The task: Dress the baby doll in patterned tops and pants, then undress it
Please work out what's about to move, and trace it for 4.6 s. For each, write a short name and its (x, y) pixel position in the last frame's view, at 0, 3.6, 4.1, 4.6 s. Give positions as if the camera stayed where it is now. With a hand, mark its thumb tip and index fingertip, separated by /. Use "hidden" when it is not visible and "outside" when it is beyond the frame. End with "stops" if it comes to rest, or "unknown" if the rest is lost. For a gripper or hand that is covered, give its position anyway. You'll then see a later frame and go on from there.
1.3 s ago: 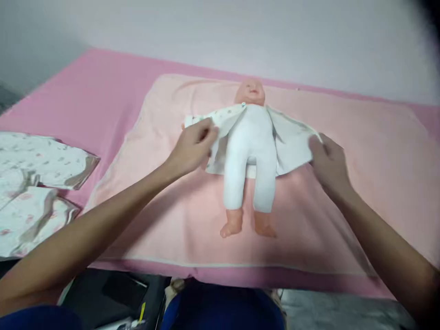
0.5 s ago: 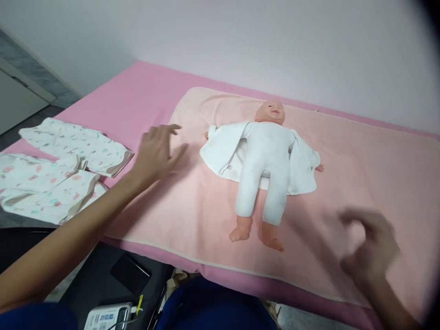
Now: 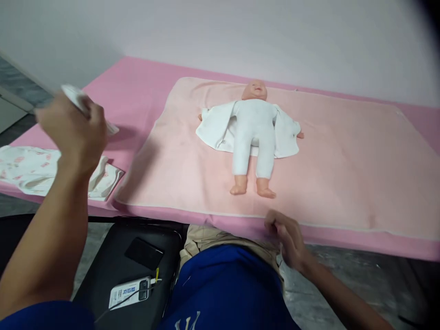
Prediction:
white patterned baby pants: (84, 105) (294, 86) (285, 87) (315, 75)
left hand: (112, 111)/(100, 124) outside/(294, 37) (293, 0)/(286, 46) (295, 73)/(291, 84)
right hand: (278, 224)/(271, 234) (301, 155)/(290, 149) (278, 140)/(260, 122) (301, 86)/(283, 68)

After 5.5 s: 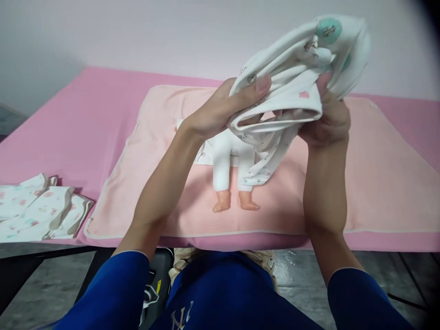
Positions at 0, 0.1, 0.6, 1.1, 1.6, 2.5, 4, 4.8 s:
white patterned baby pants: (292, 87) (280, 95) (233, 190) (226, 200) (225, 190) (240, 176) (245, 180) (240, 177)
left hand: (271, 78)/(273, 106) (263, 100)/(266, 119) (231, 204)/(229, 185) (216, 203)/(216, 201) (211, 191)/(208, 196) (252, 159)/(248, 158) (249, 155)/(251, 162) (238, 181)/(240, 180)

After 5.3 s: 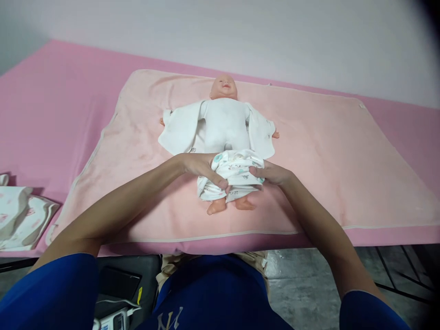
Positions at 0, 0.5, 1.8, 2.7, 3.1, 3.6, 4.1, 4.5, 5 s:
white patterned baby pants: (232, 173) (236, 173) (245, 202) (240, 200) (241, 190) (239, 185) (228, 175) (228, 166) (225, 161)
left hand: (224, 193)/(228, 187) (237, 175)/(232, 176) (235, 195)/(239, 180) (232, 195)/(240, 175) (231, 191)/(237, 169) (239, 194)/(234, 179) (219, 159)/(206, 163) (217, 137)/(208, 142) (205, 125)/(199, 137)
right hand: (250, 172)/(241, 176) (248, 173)/(240, 165) (252, 204)/(252, 199) (244, 201)/(245, 195) (246, 199)/(251, 190) (248, 163)/(249, 177) (242, 155)/(249, 159) (242, 131)/(249, 142) (242, 129)/(249, 140)

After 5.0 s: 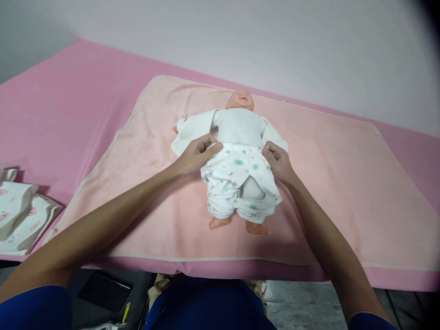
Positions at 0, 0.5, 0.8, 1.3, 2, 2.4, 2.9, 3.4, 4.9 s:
white patterned baby pants: (241, 179) (237, 170) (236, 166) (235, 164) (236, 157) (235, 159) (236, 162) (235, 171) (235, 177)
left hand: (226, 141)/(216, 150) (225, 127)/(218, 145) (231, 115)/(216, 126) (224, 113)/(227, 128) (234, 116)/(224, 117) (209, 206)/(207, 196) (210, 200)/(201, 190) (198, 222)/(199, 213) (235, 234)/(235, 226)
right hand: (262, 148)/(266, 159) (261, 130)/(253, 144) (249, 126)/(261, 137) (261, 120)/(255, 136) (251, 124)/(255, 119) (233, 201)/(230, 202) (233, 208)/(232, 209) (228, 218)/(231, 218) (268, 235)/(269, 234)

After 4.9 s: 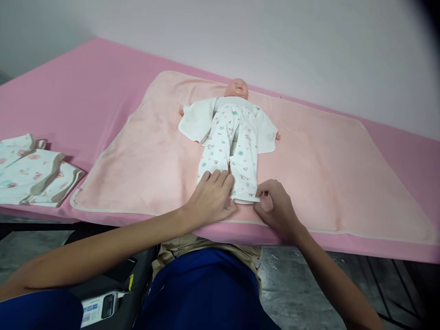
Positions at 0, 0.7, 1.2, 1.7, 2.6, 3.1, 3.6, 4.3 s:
left hand: (230, 200)/(230, 193) (219, 110)/(218, 104) (212, 121)/(214, 115) (214, 113)/(216, 111) (219, 109)/(218, 110) (217, 117)/(217, 109) unknown
right hand: (258, 199)/(258, 197) (254, 121)/(254, 116) (252, 132)/(250, 123) (254, 125)/(253, 123) (250, 115)/(251, 118) (250, 124)/(252, 115) (247, 120)/(254, 110) (252, 120)/(253, 115)

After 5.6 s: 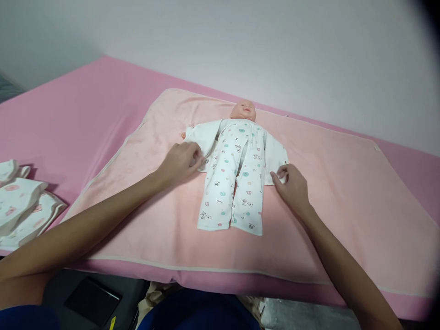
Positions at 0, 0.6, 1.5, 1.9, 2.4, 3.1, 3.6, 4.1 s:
white patterned baby top: (238, 147) (242, 144) (235, 141) (238, 143) (238, 144) (242, 133) (238, 146) (240, 145)
white patterned baby pants: (234, 179) (234, 179) (234, 179) (234, 179) (234, 179) (236, 182) (237, 196) (241, 196)
left hand: (203, 160)/(198, 159) (231, 141)/(229, 139) (234, 163)/(242, 163) (225, 124)/(228, 122) (231, 120)/(232, 114) (222, 159)/(212, 161) (209, 173)/(201, 171) (215, 208)/(210, 208)
right hand: (272, 175)/(279, 176) (255, 153)/(258, 153) (252, 141)/(258, 143) (261, 128)/(258, 122) (256, 125)/(257, 118) (249, 170)/(249, 172) (265, 182)/(271, 189) (256, 217)/(263, 223)

